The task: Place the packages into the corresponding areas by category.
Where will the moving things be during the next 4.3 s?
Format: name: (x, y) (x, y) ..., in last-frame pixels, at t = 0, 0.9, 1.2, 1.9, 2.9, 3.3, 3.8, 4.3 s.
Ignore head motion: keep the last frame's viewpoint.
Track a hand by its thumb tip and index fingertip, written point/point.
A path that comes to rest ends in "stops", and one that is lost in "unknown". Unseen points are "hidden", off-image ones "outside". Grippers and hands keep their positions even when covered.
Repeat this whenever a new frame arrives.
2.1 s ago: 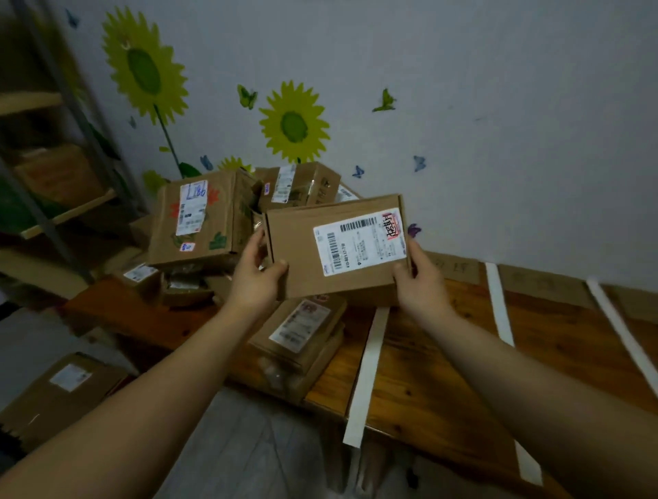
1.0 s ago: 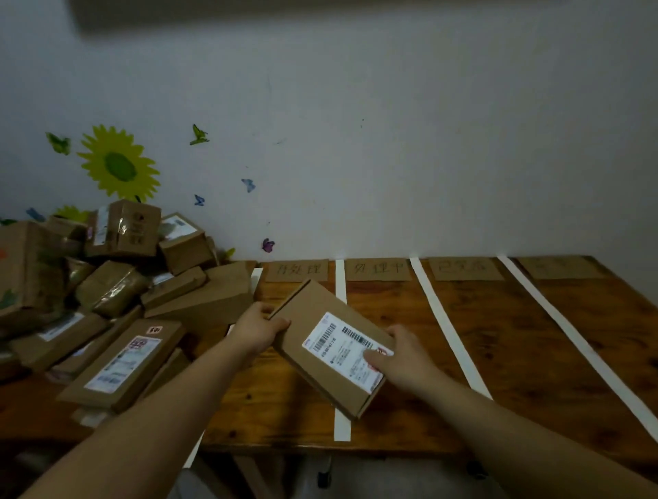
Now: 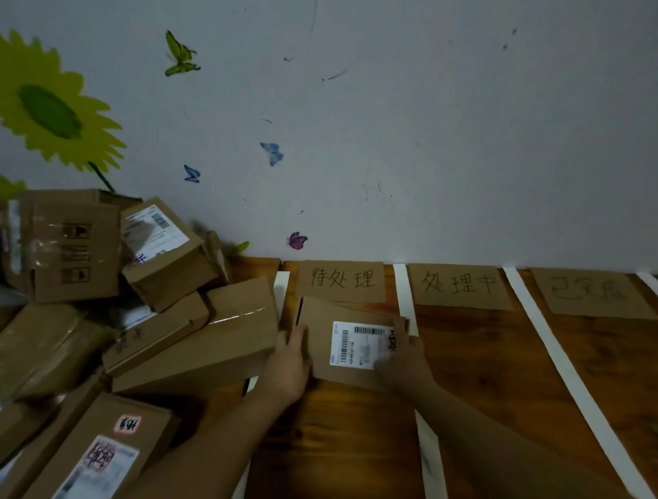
flat cardboard box with red-stamped label: (347, 343) (343, 325) stops
oblong cardboard box with blue-marked sticker and printed barcode: (64, 250) (64, 250) (63, 240) outside (320, 349) (334, 402) (356, 385) outside
left hand: (310, 353)/(303, 314) (133, 307)/(128, 299) (41, 241)/outside outside (225, 362)/(210, 355) (270, 451)/(252, 368) (282, 434)/(268, 357) outside
right hand: (378, 359)/(399, 317) (222, 306)/(232, 283) (93, 241)/(122, 209) (20, 208)/(82, 189) (418, 361)/(424, 343) (388, 436)/(408, 405) (408, 442)/(447, 389) outside

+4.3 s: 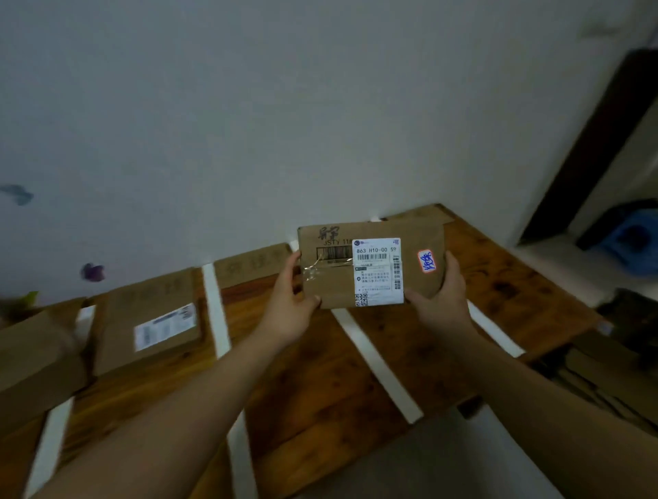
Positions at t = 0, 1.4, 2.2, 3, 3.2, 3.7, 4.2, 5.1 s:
oblong cardboard box with blue-marked sticker and printed barcode: (372, 263) (503, 203) (499, 200) hidden hidden hidden hidden hidden
left hand: (317, 295)/(301, 248) (469, 236)/(451, 214) (455, 233)/(440, 226) (240, 413)/(176, 404) (138, 481)/(59, 476) outside outside outside
right hand: (404, 291)/(447, 250) (508, 228)/(515, 209) (489, 224)/(489, 214) (330, 305)/(312, 287) (264, 342)/(247, 318) (50, 376)/(58, 362) outside outside

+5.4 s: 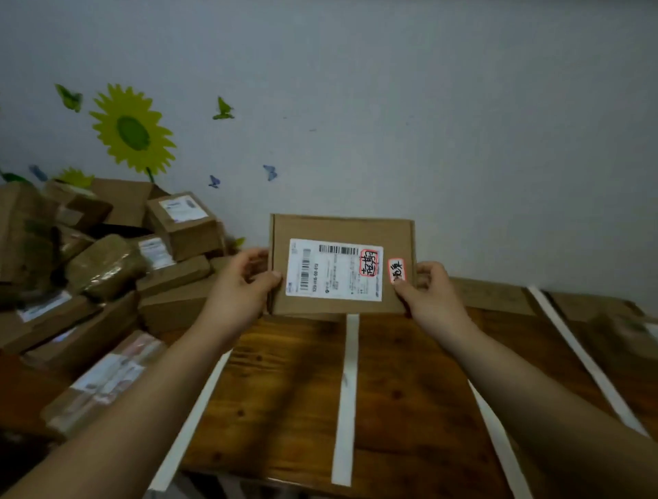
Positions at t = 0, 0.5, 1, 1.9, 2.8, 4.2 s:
flat cardboard box with two red-bordered stickers: (341, 265) (415, 346) (306, 301) stops
small thick cardboard box with blue scribble on label: (185, 223) (185, 223) (185, 223) (185, 223) (190, 201) (401, 174)
left hand: (277, 267)/(271, 244) (369, 342)/(368, 325) (270, 307)/(270, 287) (241, 265)/(236, 246) (177, 218)/(169, 201) (365, 224)/(350, 165)
right hand: (394, 275)/(408, 263) (467, 361)/(469, 353) (326, 316)/(332, 306) (288, 269)/(301, 256) (195, 206)/(196, 197) (414, 206)/(419, 174)

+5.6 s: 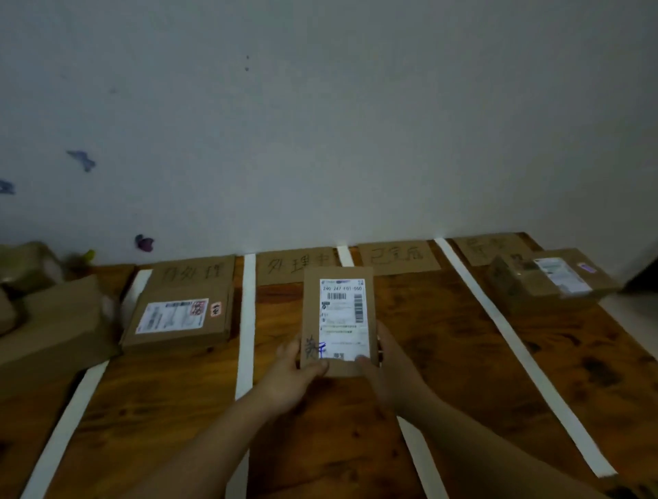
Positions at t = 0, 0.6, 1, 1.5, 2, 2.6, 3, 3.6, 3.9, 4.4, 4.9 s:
small thick cardboard box with blue scribble on label: (339, 319) (311, 341) (299, 309) (300, 297) stops
flat cardboard box with handwritten characters: outside outside outside outside outside outside outside (26, 295) (21, 303) outside outside
left hand: (329, 358)/(320, 329) (278, 339)/(276, 320) (271, 323)/(275, 298) (147, 311)/(125, 278) outside outside outside outside outside/(5, 317) outside outside
right hand: (355, 353)/(360, 315) (333, 340)/(339, 315) (319, 330)/(329, 301) (221, 295)/(229, 273) outside outside (7, 291)/(14, 288) (71, 282)/(83, 294) (86, 279)/(79, 292) outside (108, 316)/(156, 271)

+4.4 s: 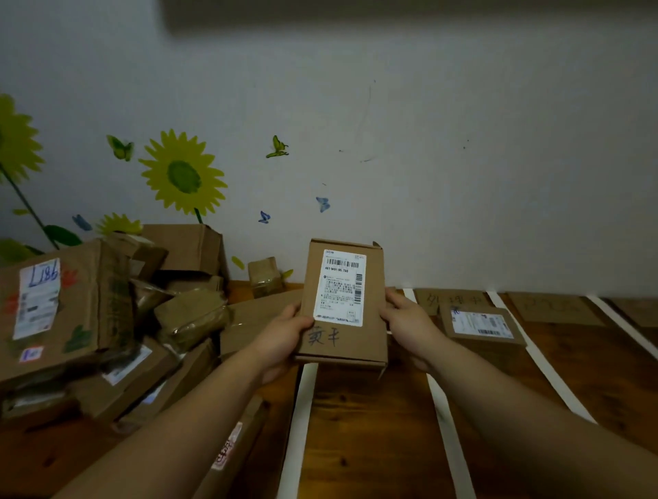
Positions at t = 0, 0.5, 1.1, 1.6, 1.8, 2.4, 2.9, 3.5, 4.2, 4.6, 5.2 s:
flat cardboard box with handwritten characters: (343, 303) (409, 327) (522, 339) (513, 393) (506, 385) (489, 378) stops
small tape-wrapped parcel: (192, 317) (192, 317) (192, 317) (192, 317) (192, 317) (192, 317) (192, 317) (201, 311) (299, 265) (379, 275) (359, 387)
left hand: (315, 318)/(315, 301) (368, 324)/(377, 305) (483, 365)/(484, 359) (465, 406)/(464, 400) (464, 401)/(463, 397) (326, 343)/(303, 325) (160, 328)/(151, 315) (182, 321)/(169, 313) (266, 274)/(269, 274) (353, 297)/(352, 286) (339, 388)/(340, 382)
right hand: (374, 301)/(365, 290) (458, 299)/(470, 276) (576, 348)/(577, 337) (552, 426)/(558, 430) (544, 418)/(548, 411) (407, 328)/(403, 312) (231, 333)/(244, 319) (204, 302)/(214, 303) (324, 263)/(322, 252) (408, 280)/(411, 263) (377, 398)/(375, 371)

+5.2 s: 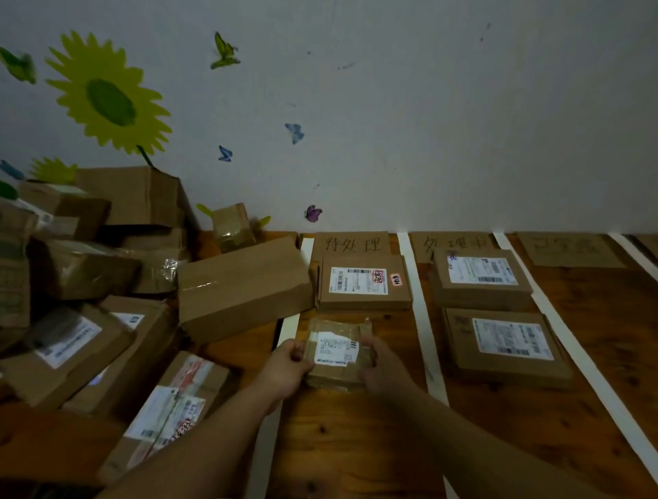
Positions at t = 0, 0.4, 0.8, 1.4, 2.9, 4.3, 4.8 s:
long plain cardboard box with taped seam: (245, 288) (245, 288) (241, 284) (231, 242) (321, 318) (629, 462) (636, 479)
left hand: (312, 358)/(314, 350) (299, 329)/(302, 316) (209, 298)/(200, 295) (160, 241)/(167, 256) (161, 365)/(141, 276) (547, 485)/(510, 419) (376, 441)/(328, 386)
right hand: (356, 367)/(355, 336) (344, 342)/(348, 320) (280, 280)/(285, 273) (283, 216)/(296, 229) (493, 392)/(520, 330) outside (515, 395)/(505, 346)

